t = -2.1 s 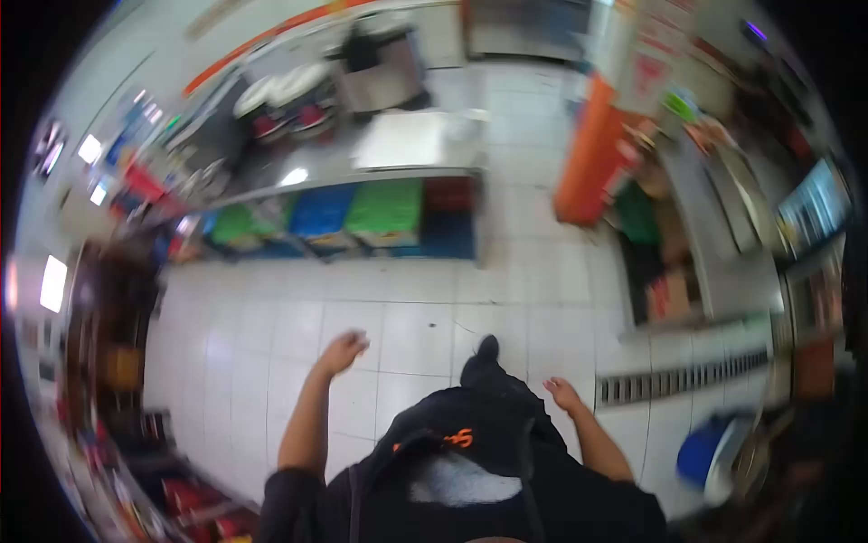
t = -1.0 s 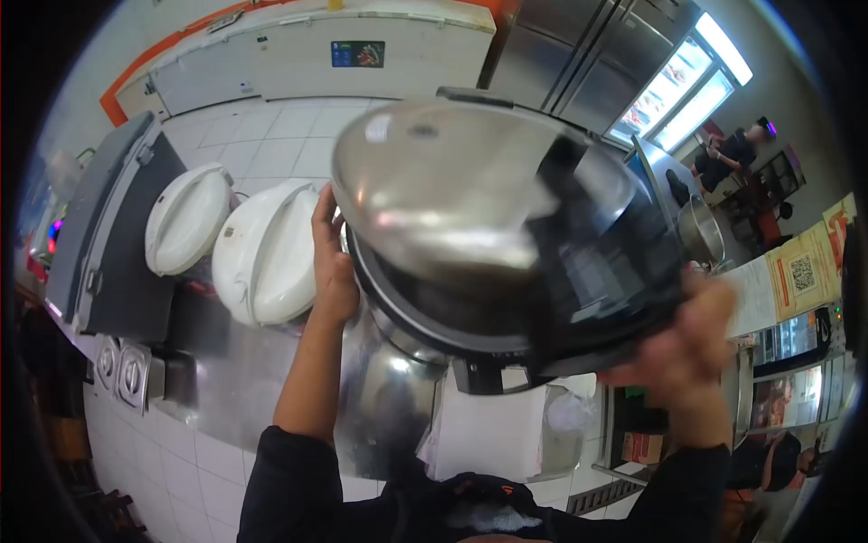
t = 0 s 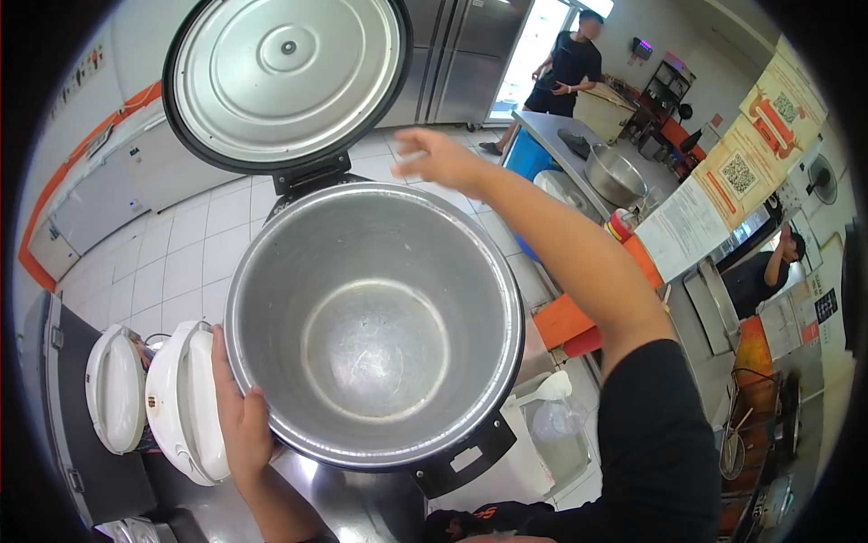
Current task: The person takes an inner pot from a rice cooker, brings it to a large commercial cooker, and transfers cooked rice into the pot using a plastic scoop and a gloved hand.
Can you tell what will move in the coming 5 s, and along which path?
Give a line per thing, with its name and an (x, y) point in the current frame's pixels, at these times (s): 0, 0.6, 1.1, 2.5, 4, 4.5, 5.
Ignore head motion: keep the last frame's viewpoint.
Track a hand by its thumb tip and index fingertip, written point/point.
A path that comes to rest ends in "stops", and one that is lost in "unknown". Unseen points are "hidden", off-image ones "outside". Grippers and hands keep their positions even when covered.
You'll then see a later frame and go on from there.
metal inner pot: (373, 326) (363, 297) (728, 369) outside outside (763, 533) (763, 533)
left hand: (260, 387)/(224, 330) (171, 377)/(194, 299) unknown
right hand: (404, 151)/(405, 139) (490, 209)/(491, 192) unknown

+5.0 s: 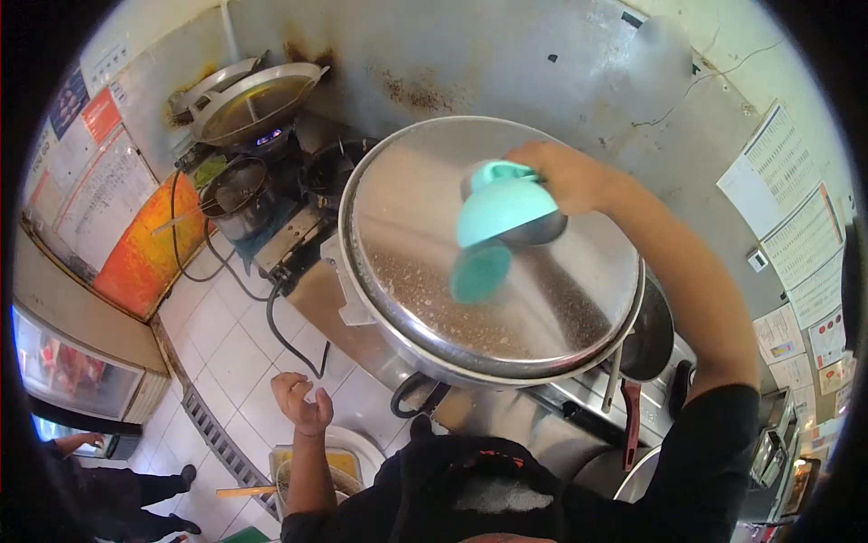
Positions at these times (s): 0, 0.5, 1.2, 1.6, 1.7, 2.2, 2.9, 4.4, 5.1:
large round steel lid: (491, 242) (488, 155) (485, 114) hidden outside (292, 537) (319, 516) hidden hidden
teal plastic scoop: (502, 206) (563, 51) (747, 147) hidden hidden (508, 456) (703, 344) (506, 288) (485, 316)
left hand: (319, 385)/(309, 384) (284, 428)/(275, 428) (457, 475)/(442, 452) outside outside (279, 532)/(289, 537) (307, 515)/(306, 518) (338, 300)/(336, 272) (316, 309)/(336, 300)
right hand: (517, 196)/(508, 180) (580, 101)/(564, 78) (645, 95)/(657, 81) unknown

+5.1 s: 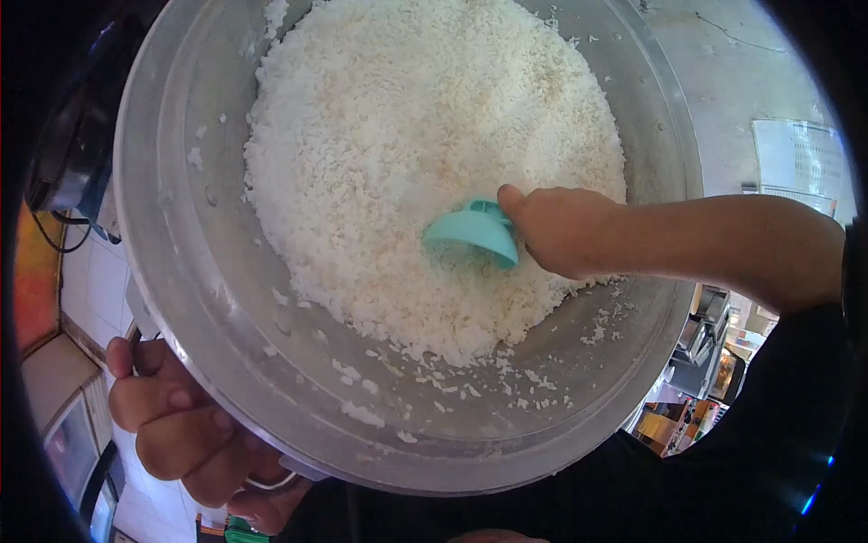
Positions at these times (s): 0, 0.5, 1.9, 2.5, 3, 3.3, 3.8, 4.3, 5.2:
teal plastic scoop: (473, 232) (464, 245) (483, 224) (612, 364) (636, 395) (624, 376) (639, 406) (646, 414) (644, 419)
left hand: (252, 514)/(255, 440) (249, 495)/(243, 443) (266, 494)/(243, 437) (235, 448)/(216, 411) (206, 471)/(196, 396) (141, 410)/(106, 317) (509, 432)/(494, 432) (519, 339)/(523, 333) (632, 389)/(632, 374)
right hand: (542, 235)/(527, 208) (518, 250)/(507, 221) (513, 318)/(469, 293) (727, 356)/(716, 350) (622, 408)/(620, 406) (626, 400)/(632, 390) (634, 423)/(641, 418) (638, 428)/(643, 426) (636, 433)/(641, 431)

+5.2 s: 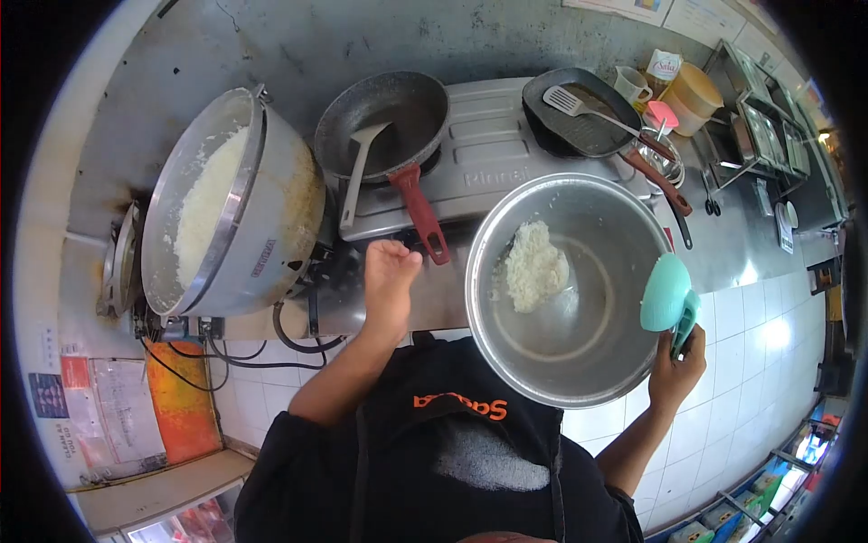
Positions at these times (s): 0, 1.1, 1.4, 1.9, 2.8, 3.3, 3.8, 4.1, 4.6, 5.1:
metal inner pot: (572, 289) (560, 284) (560, 284) (560, 284) (560, 284) (560, 284) (560, 284) (560, 284) (563, 279) (488, 295)
teal plastic scoop: (669, 297) (693, 472) (692, 514) (687, 521) (609, 484) (609, 488) (688, 424) (709, 341) (694, 222) (635, 232)
frying pan with red handle: (382, 128) (609, 24) (780, 266) (696, 409) (532, 279) (547, 279) hidden hidden hidden hidden
grey slotted spatula: (358, 168) (545, 15) (754, 269) (682, 401) (524, 296) (535, 288) hidden hidden hidden hidden
left hand: (424, 256)/(410, 238) (514, 244)/(517, 171) (714, 412)/(724, 376) (635, 453)/(638, 442) (546, 332)/(539, 328) (558, 328)/(547, 315) (497, 396)/(494, 384) (437, 355)/(431, 349) (462, 349)/(463, 340) (389, 342)/(379, 352)
right hand: (667, 331)/(678, 321) (668, 490)/(670, 485) (672, 522)/(672, 520) (672, 528)/(673, 526) (605, 490)/(603, 491) (606, 500)/(605, 499) (682, 439)/(686, 430) (700, 368)/(704, 353) (668, 249)/(670, 246) (602, 263)/(591, 254)

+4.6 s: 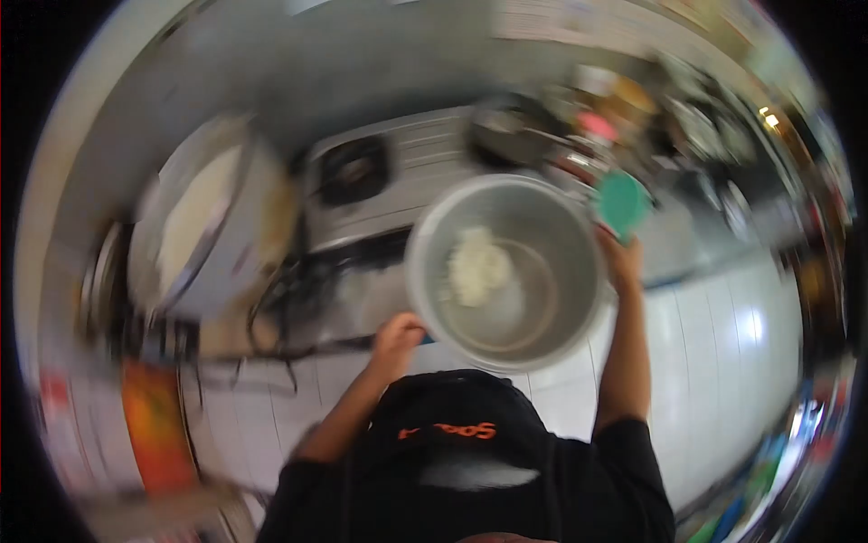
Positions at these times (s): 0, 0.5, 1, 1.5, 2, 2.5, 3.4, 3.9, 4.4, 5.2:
metal inner pot: (507, 271) (439, 290) (410, 288) (319, 279) stops
teal plastic scoop: (621, 204) (565, 218) (542, 218) (540, 156) (202, 199) (200, 241) (210, 260) (210, 278) (218, 259) (189, 202)
left hand: (417, 332)/(419, 327) (352, 333)/(344, 342) (324, 318)/(318, 328) (188, 336)/(172, 339) (137, 326)/(140, 324) (131, 340)/(134, 323) stops
right hand: (600, 230)/(603, 230) (538, 248)/(529, 244) (513, 249)/(508, 246) (523, 193)/(520, 200) (205, 186)/(200, 176) (206, 228)/(204, 220) (215, 254)/(216, 248) (210, 289)/(212, 284) (208, 286)/(207, 289) (219, 190)/(222, 191)

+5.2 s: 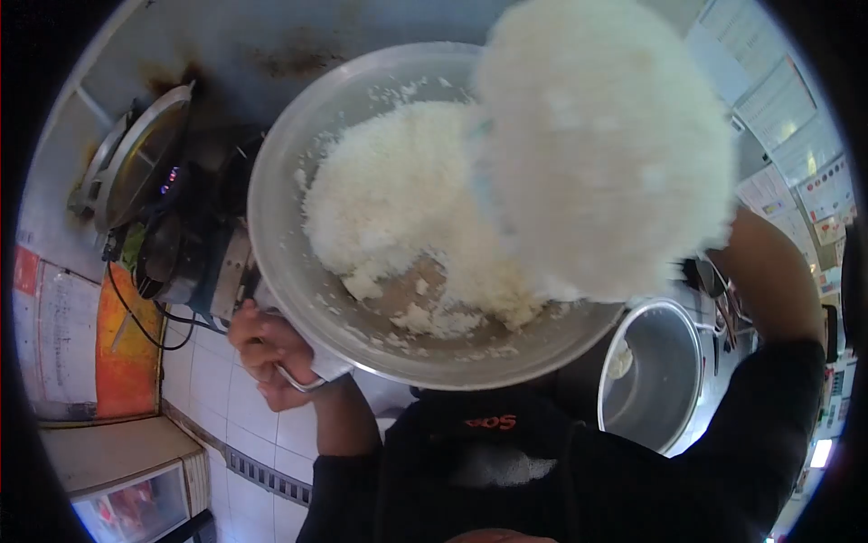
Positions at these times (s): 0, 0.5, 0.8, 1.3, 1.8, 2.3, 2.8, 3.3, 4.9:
teal plastic scoop: (486, 170) (647, 370) (694, 361) (628, 374) (633, 361) (471, 182) (396, 187) (395, 207) (466, 257)
left hand: (268, 386)/(282, 356) (229, 371)/(241, 339) (218, 365)/(240, 338) (229, 368)/(256, 347) (264, 383)/(281, 347) (295, 392)/(250, 348) (296, 361)/(264, 344) (322, 384)/(259, 349) (311, 394)/(264, 337)
right hand: (625, 242)/(607, 234) (671, 382)/(671, 364) (702, 378)/(710, 355) (653, 382)/(653, 362) (642, 369)/(645, 341) (516, 179)/(507, 160) (426, 175)/(416, 164) (423, 200)/(413, 190) (447, 286)/(429, 278)

